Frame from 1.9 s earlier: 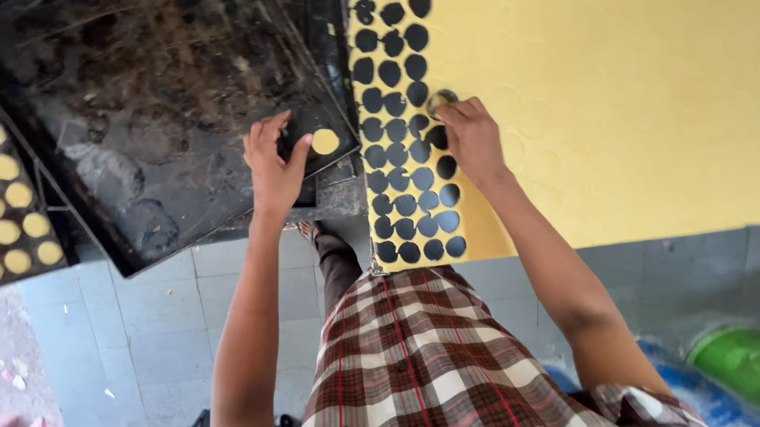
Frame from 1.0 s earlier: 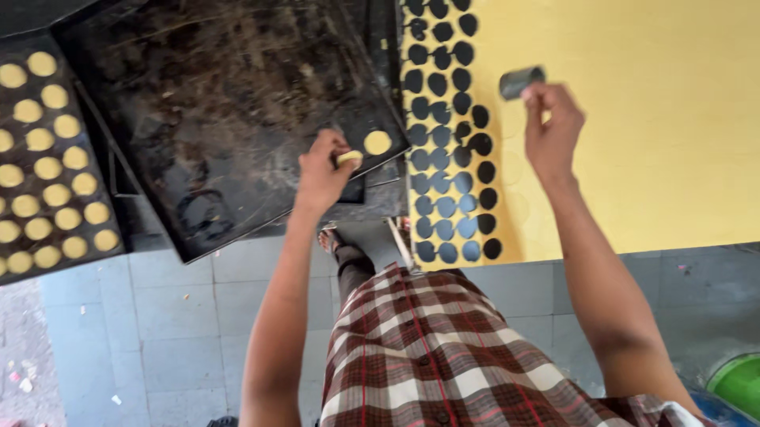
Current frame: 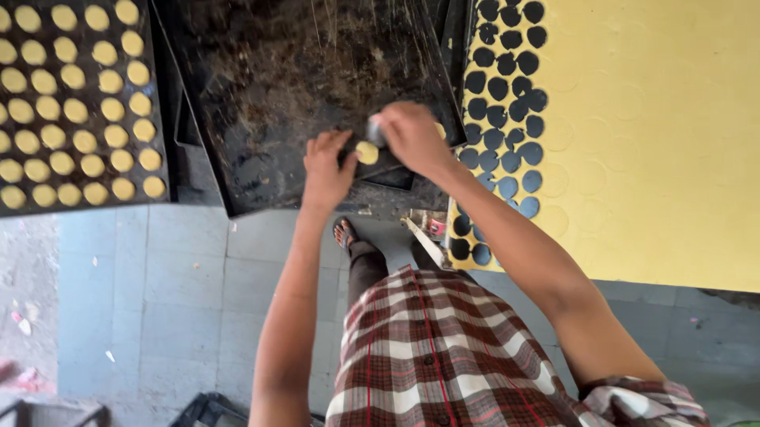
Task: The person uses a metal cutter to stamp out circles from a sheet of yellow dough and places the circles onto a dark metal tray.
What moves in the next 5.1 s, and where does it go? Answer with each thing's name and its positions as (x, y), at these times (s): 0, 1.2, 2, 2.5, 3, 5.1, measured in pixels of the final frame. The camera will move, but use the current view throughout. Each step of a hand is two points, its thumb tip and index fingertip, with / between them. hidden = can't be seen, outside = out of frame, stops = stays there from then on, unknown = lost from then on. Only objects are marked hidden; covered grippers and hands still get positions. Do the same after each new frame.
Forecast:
metal ring cutter: (376, 129) (355, 130) (579, 44) (472, 44) (601, 70) (393, 80)
left hand: (358, 155)/(349, 131) (317, 161)/(311, 143) (343, 156)/(324, 125) (365, 124)/(353, 103) (444, 114)/(437, 98) (371, 136)/(330, 88)
right hand: (378, 119)/(384, 123) (365, 117)/(361, 118) (577, 61)/(571, 52) (491, 35)/(484, 38) (613, 68)/(612, 73) (412, 55)/(409, 59)

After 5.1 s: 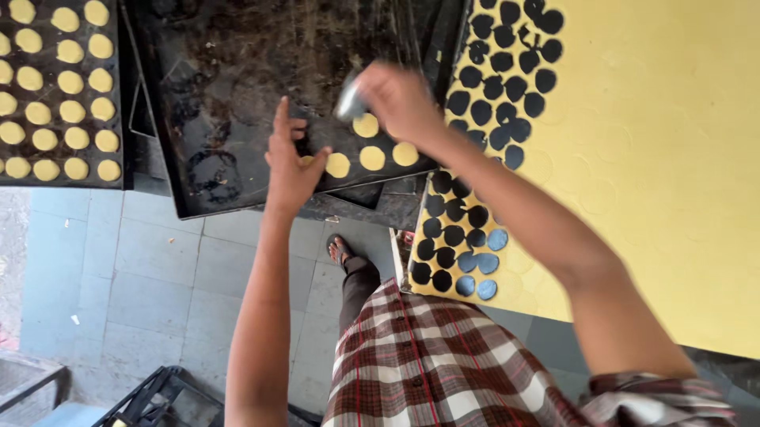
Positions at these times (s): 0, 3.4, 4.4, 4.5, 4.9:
metal ring cutter: (351, 100) hidden (532, 285) (510, 285) (482, 250)
left hand: (328, 153)/(285, 101) (380, 126)/(333, 64) (364, 105)/(340, 50) (367, 106)/(340, 54) (310, 129)/(259, 78)

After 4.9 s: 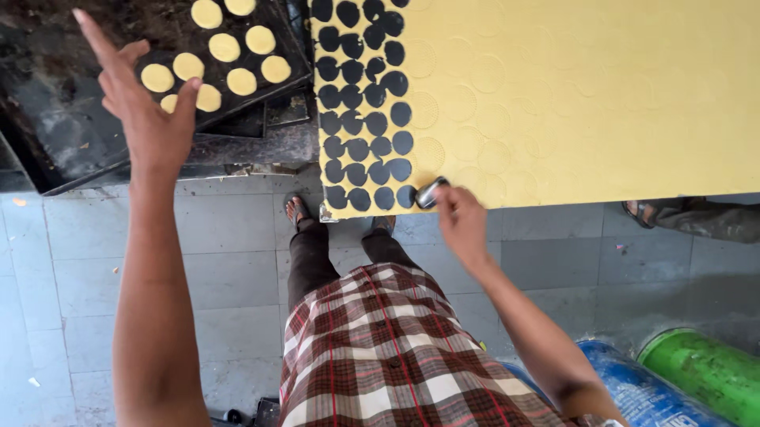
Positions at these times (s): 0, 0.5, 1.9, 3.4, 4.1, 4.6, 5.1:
metal ring cutter: (430, 193) (194, 29) (187, 28) (199, 82) (459, 133) (151, 78) (420, 125)
yellow dough circle: hidden hidden hidden (199, 143) (182, 134) stops
left hand: (197, 98)/(91, 40) (207, 77)/(108, 1) (181, 62)/(130, 17) (192, 145)/(171, 117) (167, 128)/(127, 96) (141, 124)/(93, 88) (167, 110)/(146, 98)
right hand: (438, 197)/(435, 196) (204, 16)/(219, 26) (203, 4)/(214, 15) (209, 73)/(218, 78) (457, 144)/(454, 134) (170, 64)/(187, 80) (431, 115)/(432, 125)

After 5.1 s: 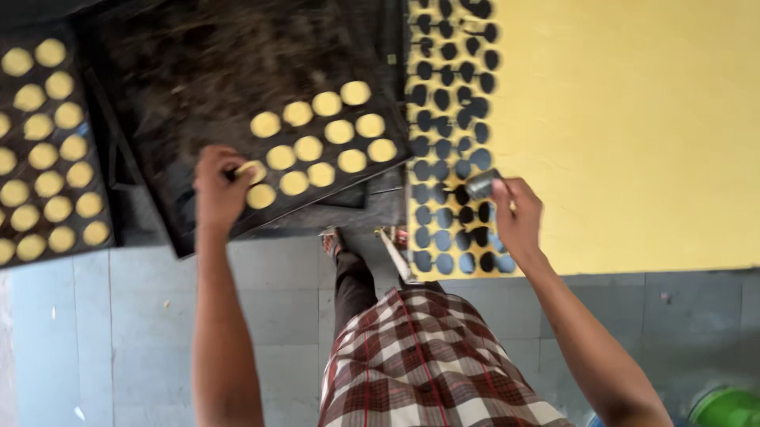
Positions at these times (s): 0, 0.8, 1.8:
metal ring cutter: (482, 184) (506, 155) (555, 179)
left hand: (252, 169)/(237, 161) (233, 174)/(206, 151) (252, 141)/(240, 128)
right hand: (493, 176)/(493, 184) (511, 146)/(509, 150) (552, 194)/(553, 188)

